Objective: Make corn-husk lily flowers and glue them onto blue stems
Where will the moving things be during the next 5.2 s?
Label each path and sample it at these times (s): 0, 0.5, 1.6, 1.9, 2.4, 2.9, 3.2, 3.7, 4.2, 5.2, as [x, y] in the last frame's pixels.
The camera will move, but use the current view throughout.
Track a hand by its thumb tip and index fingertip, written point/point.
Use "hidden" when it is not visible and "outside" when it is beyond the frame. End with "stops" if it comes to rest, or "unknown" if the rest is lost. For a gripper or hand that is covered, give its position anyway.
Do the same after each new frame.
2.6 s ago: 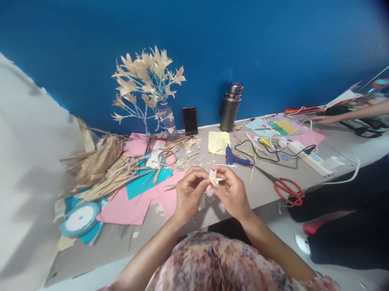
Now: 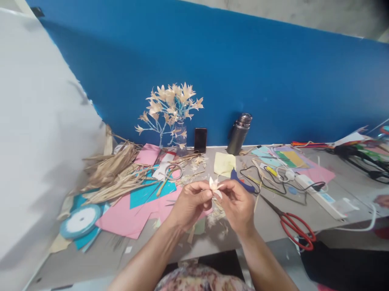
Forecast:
small corn-husk lily flower: [215, 188] [213, 189] [208, 193] [207, 200] [208, 199] [190, 183] [184, 179] [185, 179] [187, 182] [190, 182]
left hand: [214, 192]/[211, 193] [213, 194]/[208, 194] [208, 197]/[203, 197] [208, 207]/[203, 201] [205, 202]/[205, 202] [191, 187]/[191, 188] [184, 182]/[183, 183] [186, 182]/[185, 186] [187, 183]/[186, 185] [189, 186]/[189, 187]
right hand: [215, 190]/[216, 192] [211, 191]/[214, 193] [207, 195]/[209, 196] [205, 200]/[211, 200] [207, 200]/[212, 202] [194, 204]/[193, 207] [188, 192]/[189, 195] [189, 189]/[188, 194] [191, 188]/[190, 193] [194, 180]/[194, 183]

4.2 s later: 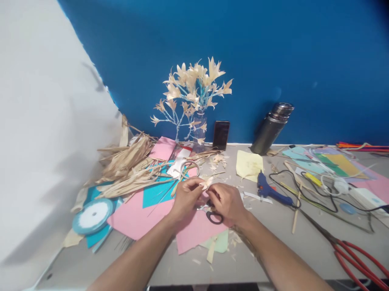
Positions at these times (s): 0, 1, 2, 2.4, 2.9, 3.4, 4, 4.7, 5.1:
small corn-husk lily flower: [207, 184] [212, 185] [213, 185] [214, 184] [215, 184] [209, 182] [214, 186] [213, 190] [215, 184]
left hand: [208, 187]/[207, 188] [210, 190]/[210, 191] [213, 192]/[209, 192] [212, 192]/[210, 193] [213, 193]/[210, 195] [210, 188]/[205, 188] [215, 192]/[211, 187] [215, 193]/[211, 196] [214, 189]/[210, 187]
right hand: [211, 191]/[210, 197] [217, 183]/[215, 187] [218, 182]/[219, 192] [223, 179]/[219, 182] [221, 180]/[221, 184] [222, 177]/[221, 181] [217, 183]/[217, 189] [215, 184]/[218, 192] [217, 182]/[220, 190]

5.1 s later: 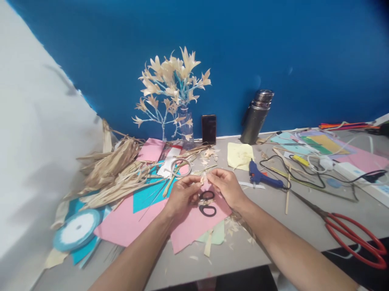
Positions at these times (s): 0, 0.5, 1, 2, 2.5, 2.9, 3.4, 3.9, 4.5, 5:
small corn-husk lily flower: [204, 177] [199, 177] [204, 182] [193, 177] [196, 177] [201, 180] [199, 180] [199, 180] [200, 179] [202, 183]
left hand: [204, 183]/[201, 182] [200, 180]/[195, 184] [204, 185]/[198, 188] [196, 183]/[195, 191] [198, 184]/[196, 188] [203, 188]/[201, 194] [201, 187]/[201, 193] [203, 185]/[202, 193] [203, 185]/[199, 189] [204, 185]/[201, 188]
right hand: [205, 174]/[210, 182] [208, 172]/[210, 182] [208, 173]/[210, 180] [203, 178]/[208, 186] [203, 182]/[205, 180] [203, 183]/[205, 182] [204, 182]/[206, 182] [205, 182]/[206, 183] [207, 184]/[205, 176] [204, 185]/[204, 181]

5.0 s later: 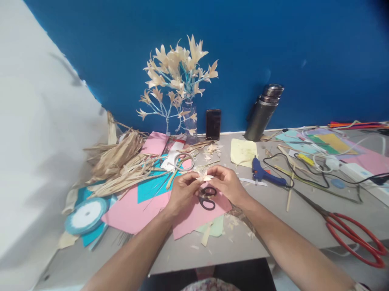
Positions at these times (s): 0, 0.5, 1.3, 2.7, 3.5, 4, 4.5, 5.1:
small corn-husk lily flower: [205, 177] [206, 178] [202, 174] [197, 170] [205, 174] [219, 164] [222, 164] [207, 176]
left hand: [206, 180]/[204, 182] [204, 180]/[204, 182] [201, 178]/[200, 179] [200, 175]/[196, 179] [206, 183]/[204, 184] [198, 174]/[198, 174] [196, 171]/[196, 173] [205, 177]/[205, 184]
right hand: [206, 180]/[207, 176] [205, 181]/[206, 179] [204, 180]/[207, 181] [204, 182]/[206, 183] [207, 176]/[208, 171] [221, 162]/[223, 162] [223, 160]/[224, 160] [209, 173]/[209, 173]

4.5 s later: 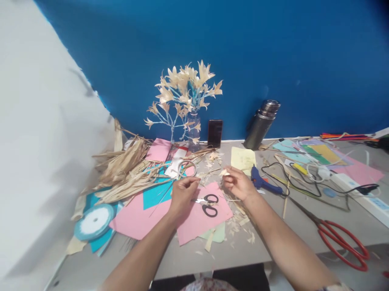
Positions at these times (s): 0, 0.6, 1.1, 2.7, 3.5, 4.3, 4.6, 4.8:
small corn-husk lily flower: [224, 172] [210, 184] [216, 180] hidden hidden hidden hidden hidden
small black-handled scissors: [205, 203] [205, 203] [205, 203] [205, 203] [219, 201] [203, 205] [229, 191] [231, 191]
thin roll of white double-sided tape: [187, 169] [187, 169] [187, 169] [156, 195] [169, 208] [187, 227] [209, 248] [210, 259]
left hand: [201, 180]/[200, 181] [209, 185]/[209, 191] [210, 198]/[208, 206] [155, 195]/[151, 189] [159, 211]/[158, 200] [195, 226]/[195, 215] [203, 240]/[212, 212] [204, 255]/[224, 226]
right hand: [225, 169]/[226, 169] [213, 182]/[212, 181] [216, 177]/[217, 177] unknown

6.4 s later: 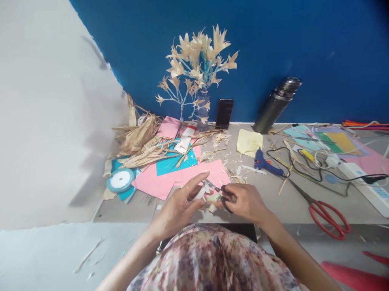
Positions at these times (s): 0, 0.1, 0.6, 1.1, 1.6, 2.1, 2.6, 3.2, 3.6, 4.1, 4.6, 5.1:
small black-handled scissors: [221, 193] [221, 193] [217, 191] [225, 183] [219, 187] [239, 178] [223, 183] [216, 182] stops
thin roll of white double-sided tape: [198, 194] [198, 194] [194, 196] [183, 179] [180, 180] stops
short piece of white tape: hidden hidden [207, 193] [212, 177] [204, 179] [215, 185] [226, 191] [220, 187] [219, 191] [214, 190] stops
left hand: [203, 199]/[206, 174] [203, 199]/[211, 183] [203, 199]/[204, 189] [188, 180]/[191, 173] [201, 185]/[205, 186] [216, 182]/[213, 188] [226, 187]/[223, 191] [219, 181]/[215, 188] [211, 188]/[217, 188] [214, 194]/[211, 194] [213, 194]/[212, 197] [214, 194]/[213, 197]
right hand: [219, 201]/[230, 201] [219, 200]/[231, 202] [221, 198]/[228, 203] [223, 190]/[233, 196] [222, 194]/[226, 198] [239, 188]/[242, 188] [225, 193]/[222, 190] [223, 189]/[220, 181] [223, 184]/[225, 186] [216, 190]/[215, 189] [215, 191]/[211, 191] [215, 191]/[212, 190]

